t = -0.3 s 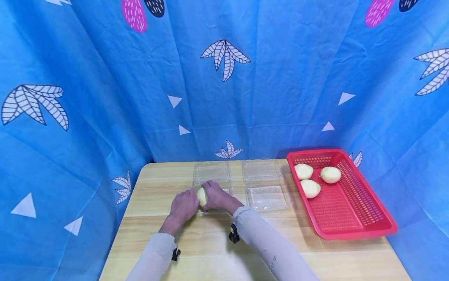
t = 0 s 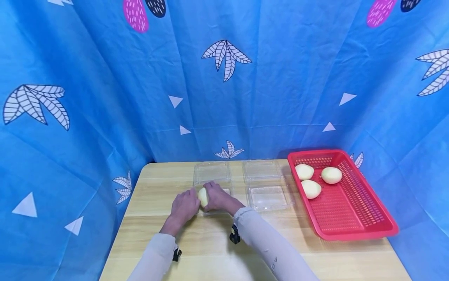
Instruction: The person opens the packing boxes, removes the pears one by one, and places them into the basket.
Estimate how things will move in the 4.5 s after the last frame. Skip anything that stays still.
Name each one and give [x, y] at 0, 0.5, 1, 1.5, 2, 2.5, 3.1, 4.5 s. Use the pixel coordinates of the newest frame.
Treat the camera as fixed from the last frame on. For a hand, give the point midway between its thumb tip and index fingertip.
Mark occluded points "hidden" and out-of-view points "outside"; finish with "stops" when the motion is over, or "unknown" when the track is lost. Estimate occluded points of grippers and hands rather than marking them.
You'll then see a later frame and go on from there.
pale yellow pear: [203, 197] [204, 197] [208, 194] [217, 188] [230, 185] [246, 184] [270, 174] [331, 176]
right hand: [201, 199] [202, 199] [205, 196] [214, 191] [226, 185] [242, 184] [267, 175] [327, 177]

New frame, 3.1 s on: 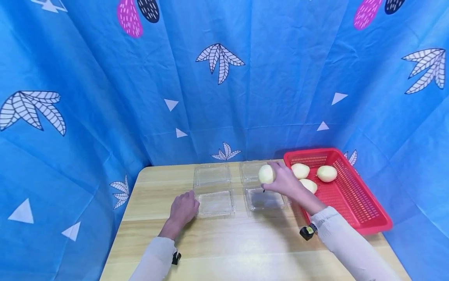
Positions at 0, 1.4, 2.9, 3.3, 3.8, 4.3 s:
pale yellow pear: [267, 174] [326, 174] [332, 183] [332, 184] [332, 186] hidden
right hand: [263, 175] [322, 175] [329, 185] stops

